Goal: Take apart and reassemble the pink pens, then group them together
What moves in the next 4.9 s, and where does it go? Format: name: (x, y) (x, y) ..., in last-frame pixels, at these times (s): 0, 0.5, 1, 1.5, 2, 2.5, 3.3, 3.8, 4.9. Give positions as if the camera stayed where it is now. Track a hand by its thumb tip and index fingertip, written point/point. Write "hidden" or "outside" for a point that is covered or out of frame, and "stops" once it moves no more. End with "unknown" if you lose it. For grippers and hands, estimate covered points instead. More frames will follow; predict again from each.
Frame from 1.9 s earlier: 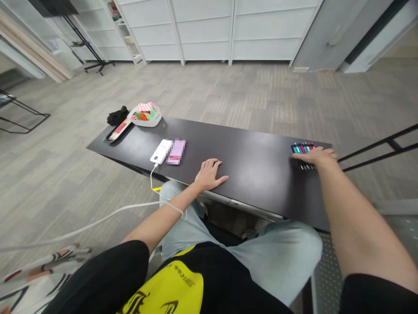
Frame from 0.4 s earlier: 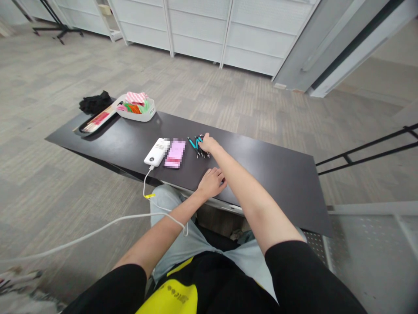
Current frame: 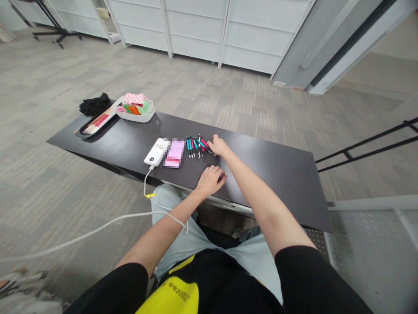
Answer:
pink pen (barrel): (207, 147) (215, 145) (215, 145) (216, 145) (248, 166) (247, 171) (250, 166) (245, 173) (247, 169)
left hand: (225, 176)/(226, 178) (213, 148)/(211, 146) (205, 149)/(204, 151) (212, 148)/(209, 146) (240, 166)/(240, 167) (241, 165)/(237, 161) (241, 164)/(235, 161) (239, 158)/(239, 159) (235, 155)/(238, 157)
right hand: (205, 144)/(210, 142) (253, 174)/(250, 173) (252, 173)/(250, 171) (251, 172)/(251, 170) (248, 173)/(256, 159) (246, 172)/(246, 172) (252, 165)/(250, 158) (242, 173)/(238, 176) (246, 168)/(243, 172)

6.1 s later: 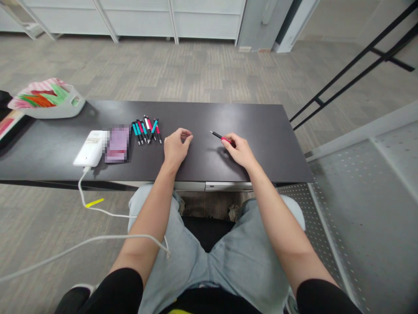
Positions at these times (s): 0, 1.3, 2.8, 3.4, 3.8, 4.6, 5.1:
pink pen (barrel): (225, 139) (211, 140) (215, 142) (227, 137) (228, 139) (226, 139) (228, 142)
black pen grip section: (217, 134) (203, 134) (197, 132) (193, 138) (194, 138) (196, 138) (199, 139)
white ink refill: hidden hidden (207, 137) (220, 133) (220, 132) (217, 133) (213, 137)
left hand: (192, 137)/(192, 136) (210, 131)/(208, 136) (198, 123)/(197, 130) (198, 138)/(199, 137) (202, 145)/(205, 134) (200, 144)/(203, 133) (211, 140)/(212, 133)
right hand: (220, 141)/(222, 143) (209, 141)/(209, 147) (210, 143)/(212, 144) (223, 137)/(223, 138) (223, 137)/(223, 138) (221, 138)/(222, 140) (217, 141)/(218, 144)

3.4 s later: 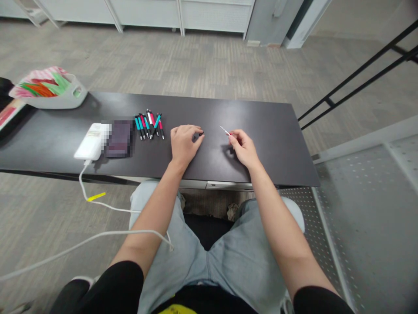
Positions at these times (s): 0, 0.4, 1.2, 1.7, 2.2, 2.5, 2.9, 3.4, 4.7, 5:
white ink refill: (225, 131) (225, 131) (221, 131) (218, 135) (221, 132) (221, 131) (222, 130) (222, 130) (221, 133) (203, 116)
left hand: (201, 136)/(203, 135) (205, 143)/(209, 132) (203, 141)/(206, 131) (215, 138)/(216, 131) (200, 125)/(204, 126) (208, 132)/(208, 133) (208, 131)/(212, 129) (210, 130)/(211, 128) (217, 130)/(216, 132) (197, 117)/(198, 119)

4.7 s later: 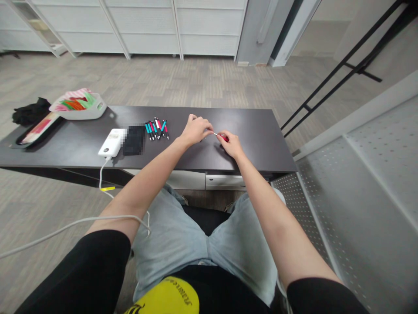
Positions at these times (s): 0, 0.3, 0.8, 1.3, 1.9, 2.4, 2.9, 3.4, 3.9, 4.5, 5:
pink pen (barrel): (224, 137) (225, 135) (225, 134) (226, 135) (225, 135) (219, 131) (217, 131) (229, 138) (223, 139) stops
white ink refill: (215, 133) (200, 120) (210, 133) (210, 137) stops
left hand: (212, 131)/(212, 133) (196, 121)/(196, 123) (213, 136)/(212, 137) (215, 144)/(216, 137) (194, 147)/(193, 133) (193, 147)/(188, 134) stops
right hand: (216, 136)/(216, 137) (218, 134)/(218, 136) (218, 134)/(218, 136) (221, 133)/(223, 135) (220, 136)/(220, 135) (219, 135)/(217, 135) (218, 134)/(215, 134) (228, 133)/(227, 136) (217, 133)/(217, 128) (211, 137)/(210, 136) (217, 136)/(216, 135)

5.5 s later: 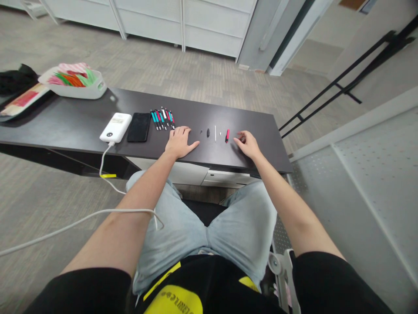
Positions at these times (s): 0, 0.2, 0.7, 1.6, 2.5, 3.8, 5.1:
pink pen (barrel): (227, 135) (227, 135) (227, 135) (227, 135) (227, 133) (240, 130) (225, 129)
small white pen clicker piece: (221, 133) (221, 133) (221, 133) (221, 133) (221, 133) hidden (222, 124)
left hand: (198, 142)/(193, 130) (198, 142)/(192, 130) (200, 145)/(194, 128) (199, 146)/(192, 128) (200, 145)/(193, 129) (221, 135)/(220, 137) (225, 122)/(220, 124)
right hand: (234, 139)/(233, 134) (229, 145)/(230, 135) (225, 144)/(233, 130) (224, 145)/(233, 132) (225, 137)/(228, 139) (232, 135)/(236, 137) (220, 135)/(222, 136)

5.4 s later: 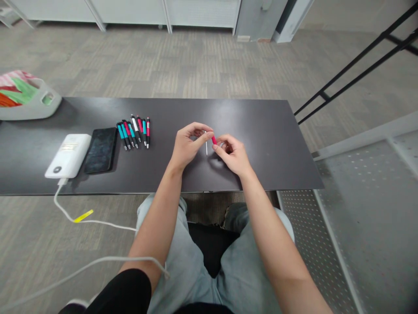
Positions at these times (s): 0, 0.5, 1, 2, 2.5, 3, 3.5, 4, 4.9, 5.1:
pink pen (barrel): (214, 140) (183, 117) (189, 126) (204, 135) (204, 131) (204, 132) (186, 123) (189, 127) stops
white ink refill: (206, 145) (206, 139) (226, 142) (226, 131) (217, 124) (214, 123) (192, 111) (198, 118) (198, 118) (200, 120)
left hand: (217, 133)/(211, 132) (194, 118)/(188, 114) (195, 126)/(196, 122) (217, 137)/(212, 136) (213, 131)/(208, 132) (213, 133)/(207, 133) (194, 123)/(189, 124) (194, 129)/(193, 127) stops
right hand: (207, 147)/(214, 146) (205, 145)/(206, 143) (230, 151)/(232, 153) (231, 133)/(231, 132) (208, 122)/(215, 127) (205, 123)/(211, 128) (201, 143)/(198, 142) (198, 146)/(196, 145) (197, 150)/(194, 148) (199, 141)/(200, 139)

